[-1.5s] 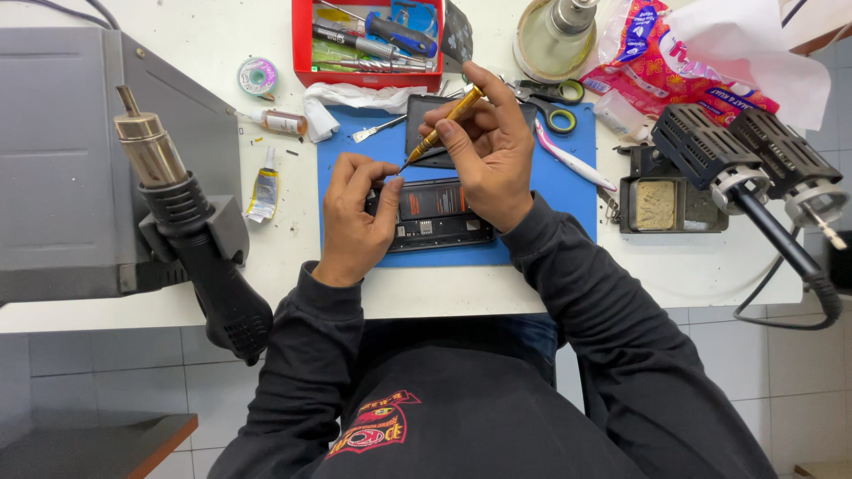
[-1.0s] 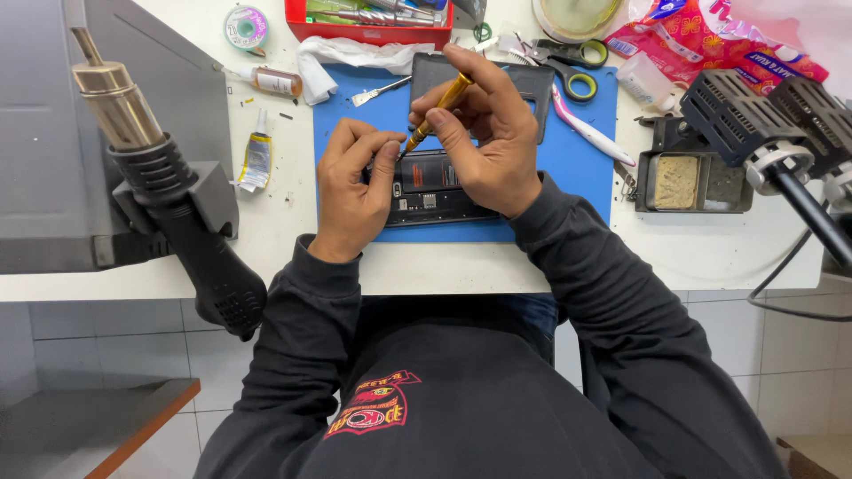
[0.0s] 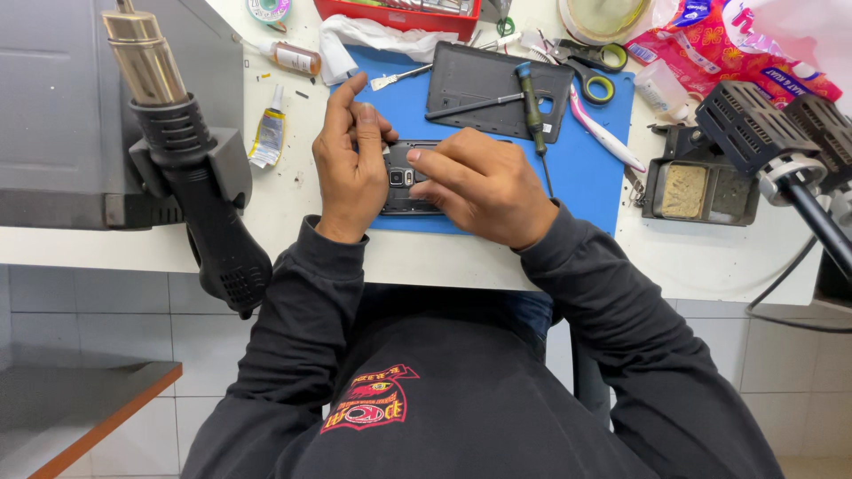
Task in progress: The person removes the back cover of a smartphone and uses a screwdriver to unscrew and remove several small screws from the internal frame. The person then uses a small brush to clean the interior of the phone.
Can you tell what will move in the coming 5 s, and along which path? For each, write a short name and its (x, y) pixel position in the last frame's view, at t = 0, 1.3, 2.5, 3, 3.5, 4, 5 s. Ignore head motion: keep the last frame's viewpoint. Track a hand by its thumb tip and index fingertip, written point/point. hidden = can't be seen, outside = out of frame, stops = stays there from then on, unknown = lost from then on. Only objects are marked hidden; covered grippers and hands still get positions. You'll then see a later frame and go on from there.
gold precision screwdriver: hidden hidden hidden (439, 149) (440, 158) (440, 167) (481, 122)
left hand: (365, 109)/(367, 79) (384, 123)/(395, 101) (354, 120)/(360, 97) (355, 120)/(353, 93) (368, 127)/(357, 92) (370, 128)/(362, 94) (374, 130)/(367, 100)
right hand: (413, 188)/(414, 157) (431, 175)/(408, 156) (431, 176)/(415, 160) (434, 176)/(414, 151) (422, 182)/(403, 159) (431, 183)/(403, 169) (429, 175)/(409, 145)

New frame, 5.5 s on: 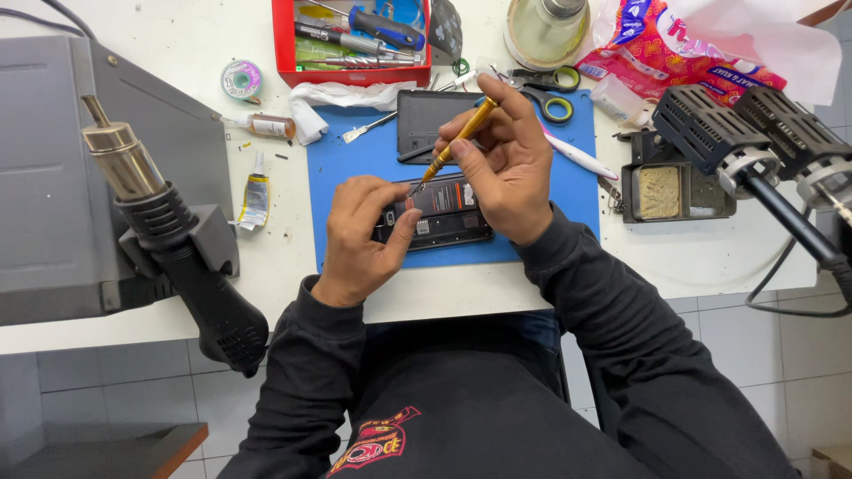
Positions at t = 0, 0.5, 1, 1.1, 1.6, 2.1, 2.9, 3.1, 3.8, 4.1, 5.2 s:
gold precision screwdriver: (454, 142) (432, 154) (453, 145) (450, 144) (368, 169) (368, 157) stops
dark green screwdriver with blue cap: (502, 151) (502, 151) (502, 151) (502, 151) (502, 151) (504, 146) (527, 110) (534, 89) (488, 138) (455, 153) (441, 166)
left hand: (416, 209)/(408, 193) (393, 197)/(395, 186) (352, 184)/(353, 162) (368, 189)/(367, 168) (308, 189)/(288, 156) (362, 189)/(364, 158) (370, 185)/(376, 169) (374, 188)/(380, 176) (429, 219)/(394, 171) (440, 261)/(404, 177) (331, 120)/(351, 127)
right hand: (457, 141)/(480, 81) (432, 161)/(451, 102) (448, 136)/(478, 82) (451, 132)/(476, 89) (370, 170)/(380, 171) (486, 130)/(485, 116) (523, 126)/(521, 89) (527, 101)/(533, 74) (484, 145)/(475, 120) (442, 158)/(430, 145) (427, 177)/(419, 183)

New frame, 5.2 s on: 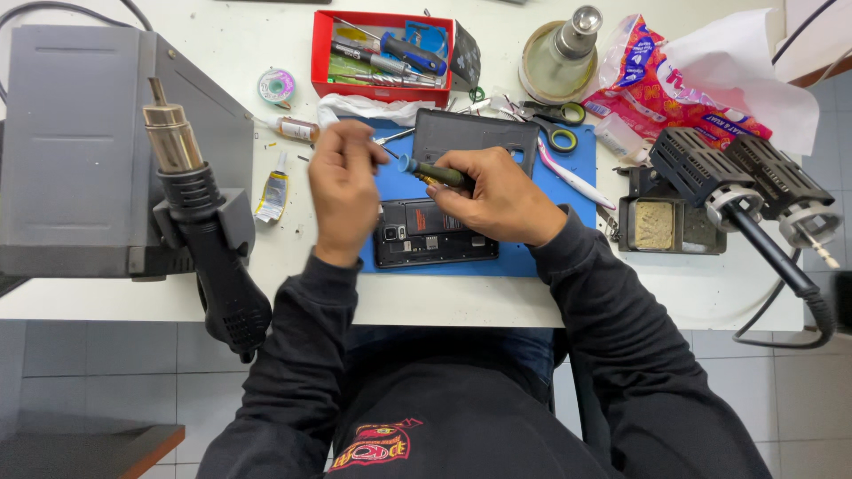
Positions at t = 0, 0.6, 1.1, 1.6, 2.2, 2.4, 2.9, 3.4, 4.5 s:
dark green screwdriver with blue cap: (453, 178) (405, 165) (345, 123) (403, 149) (515, 126) (504, 130) (531, 152) stops
left hand: (356, 128)/(373, 136) (312, 173)/(334, 174) (322, 191)/(345, 188) (298, 188)/(322, 187) (465, 177)/(455, 188) (473, 191)/(467, 195) (465, 205)/(465, 189) (468, 208)/(466, 193) (518, 187)/(509, 170)
right hand: (438, 187)/(431, 192) (421, 163)/(415, 162) (355, 158)/(360, 166) (422, 139)/(399, 129) (494, 131)/(494, 100) (482, 140)/(487, 100) (504, 167)/(560, 104) (494, 175)/(537, 124) (506, 162)/(518, 129)

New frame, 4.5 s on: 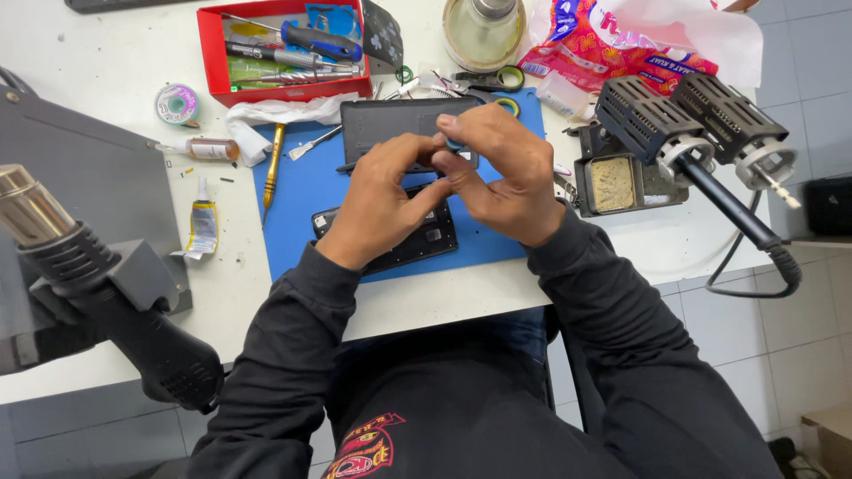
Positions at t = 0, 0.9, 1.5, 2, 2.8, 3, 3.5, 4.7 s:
dark green screwdriver with blue cap: (453, 149) (453, 163) (447, 168) (452, 161) (470, 144) (475, 142) (471, 141) (470, 131)
left hand: (459, 177)/(447, 160) (443, 181)/(446, 177) (443, 182)/(434, 195) (443, 171)/(436, 188) (417, 160)/(425, 153) stops
right hand: (436, 156)/(439, 120) (432, 174)/(445, 120) (427, 176)/(446, 116) (435, 168)/(462, 106) (456, 133)/(486, 78) (461, 130)/(494, 77) (460, 130)/(489, 76) (444, 129)/(480, 61)

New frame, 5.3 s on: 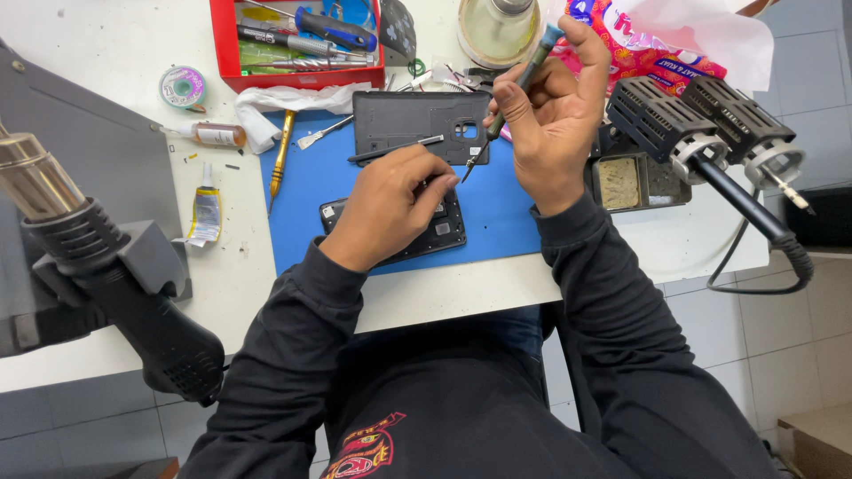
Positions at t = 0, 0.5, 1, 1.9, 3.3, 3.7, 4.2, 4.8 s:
dark green screwdriver with blue cap: (509, 106) (475, 133) (468, 177) (474, 192) (503, 163) (500, 178) (492, 184) (497, 187)
black smartphone with exposed interior: (395, 222) (394, 225) (395, 226) (389, 227) (412, 212) stops
left hand: (453, 178)/(449, 185) (414, 144)/(411, 136) (414, 152)/(412, 140) (485, 213)/(478, 184) (423, 257)/(411, 185) (425, 260)/(413, 186) (428, 257)/(407, 186) (398, 217)/(391, 195)
right hand: (502, 84)/(561, 25) (452, 137)/(491, 75) (438, 191)/(469, 144) (470, 204)/(489, 171) (503, 156)/(522, 120) (488, 184)/(503, 148) (499, 179)/(499, 148) (496, 184)/(500, 154)

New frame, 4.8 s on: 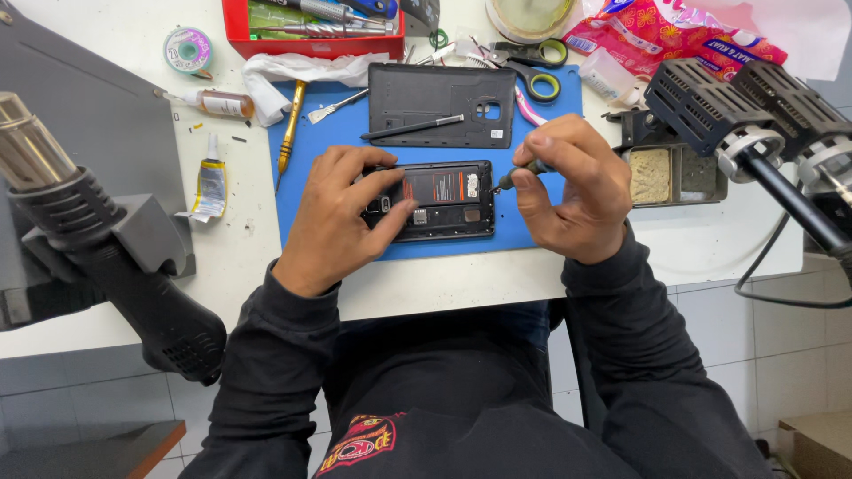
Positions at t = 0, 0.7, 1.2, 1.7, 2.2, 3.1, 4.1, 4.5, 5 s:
dark green screwdriver with blue cap: (519, 174) (515, 175) (516, 170) (530, 138) (540, 132) (545, 128) (520, 175) (509, 184) (521, 189)
left hand: (410, 201)/(403, 177) (418, 226)/(408, 175) (417, 227)/(409, 174) (450, 205)/(439, 161) (468, 190)/(474, 178) (479, 173)/(477, 173) (475, 261)/(465, 156) (470, 241)/(470, 143) (496, 212)/(499, 163)
right hand: (518, 171)/(526, 138) (515, 180)/(526, 139) (517, 172)/(536, 124) (516, 150)/(566, 84) (524, 137)/(566, 75) (537, 119)/(601, 54) (485, 193)/(532, 149) (497, 197)/(521, 177) (536, 183)/(539, 159)

